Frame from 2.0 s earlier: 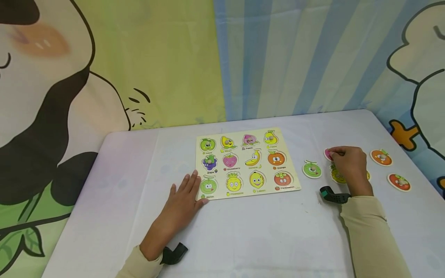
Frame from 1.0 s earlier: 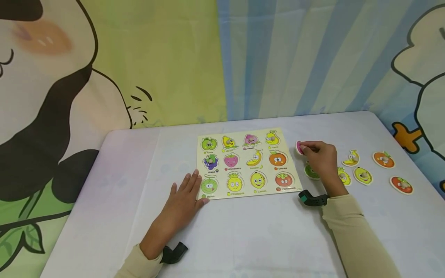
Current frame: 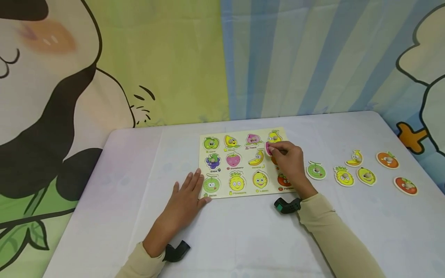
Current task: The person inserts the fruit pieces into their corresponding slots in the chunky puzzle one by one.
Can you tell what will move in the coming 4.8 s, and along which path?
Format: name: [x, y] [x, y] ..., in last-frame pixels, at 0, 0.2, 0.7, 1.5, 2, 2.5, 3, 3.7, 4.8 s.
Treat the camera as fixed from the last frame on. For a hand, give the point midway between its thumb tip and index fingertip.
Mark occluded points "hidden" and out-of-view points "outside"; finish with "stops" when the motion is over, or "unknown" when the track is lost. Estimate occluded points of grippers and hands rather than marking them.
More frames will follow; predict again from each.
pink strawberry puzzle piece: [270, 148] [265, 148] [247, 154] [233, 159] stops
right hand: [269, 146] [263, 147] [245, 153] [231, 156] [230, 158] [229, 158] [229, 158] [230, 158] [243, 151]

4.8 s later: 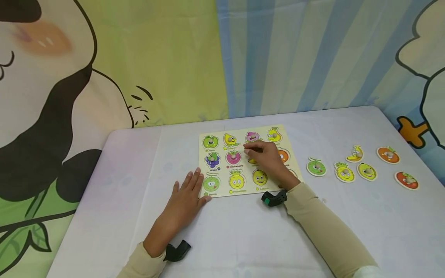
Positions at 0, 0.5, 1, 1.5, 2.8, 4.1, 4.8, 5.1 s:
yellow banana puzzle piece: [356, 155] [356, 155] [356, 155] [356, 155] [356, 155] [356, 156] [350, 153] [343, 149]
right hand: [243, 149] [253, 149] [266, 144] [280, 142] [342, 139] [360, 153] [353, 151] [345, 147]

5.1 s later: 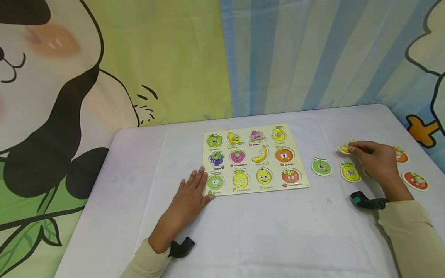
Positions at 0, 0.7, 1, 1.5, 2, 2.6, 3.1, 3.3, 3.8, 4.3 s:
yellow banana puzzle piece: [348, 148] [320, 145] [312, 146] [295, 147] [280, 151] [264, 153] [261, 156] stops
right hand: [352, 146] [321, 143] [313, 144] [297, 145] [281, 149] [265, 153] [261, 155] stops

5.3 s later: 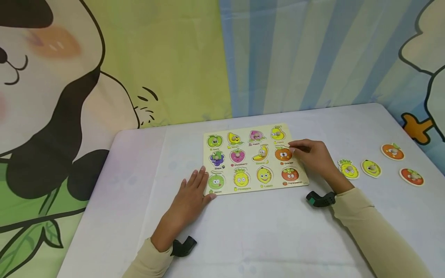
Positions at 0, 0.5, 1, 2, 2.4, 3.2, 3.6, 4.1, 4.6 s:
right hand: [290, 148] [312, 146] [327, 145] [362, 150] [388, 150] [404, 151] [404, 152] [402, 151] [398, 151]

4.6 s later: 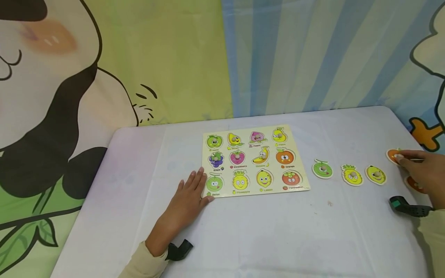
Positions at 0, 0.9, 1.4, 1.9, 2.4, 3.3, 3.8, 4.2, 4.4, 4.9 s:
orange fruit puzzle piece: [396, 157] [376, 149] [365, 148] [349, 146] [330, 146] [305, 148] [295, 149] [286, 154] stops
right hand: [405, 157] [382, 148] [366, 146] [351, 144] [333, 143] [307, 146] [297, 148] [288, 152] stops

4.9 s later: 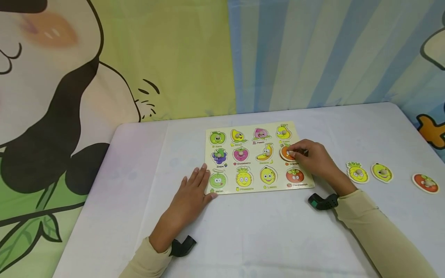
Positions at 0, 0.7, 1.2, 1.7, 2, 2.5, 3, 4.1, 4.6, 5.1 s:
right hand: [291, 152] [288, 153] [288, 153] [289, 152] [291, 152] [300, 149] [310, 147] [332, 157] [329, 163] [327, 166]

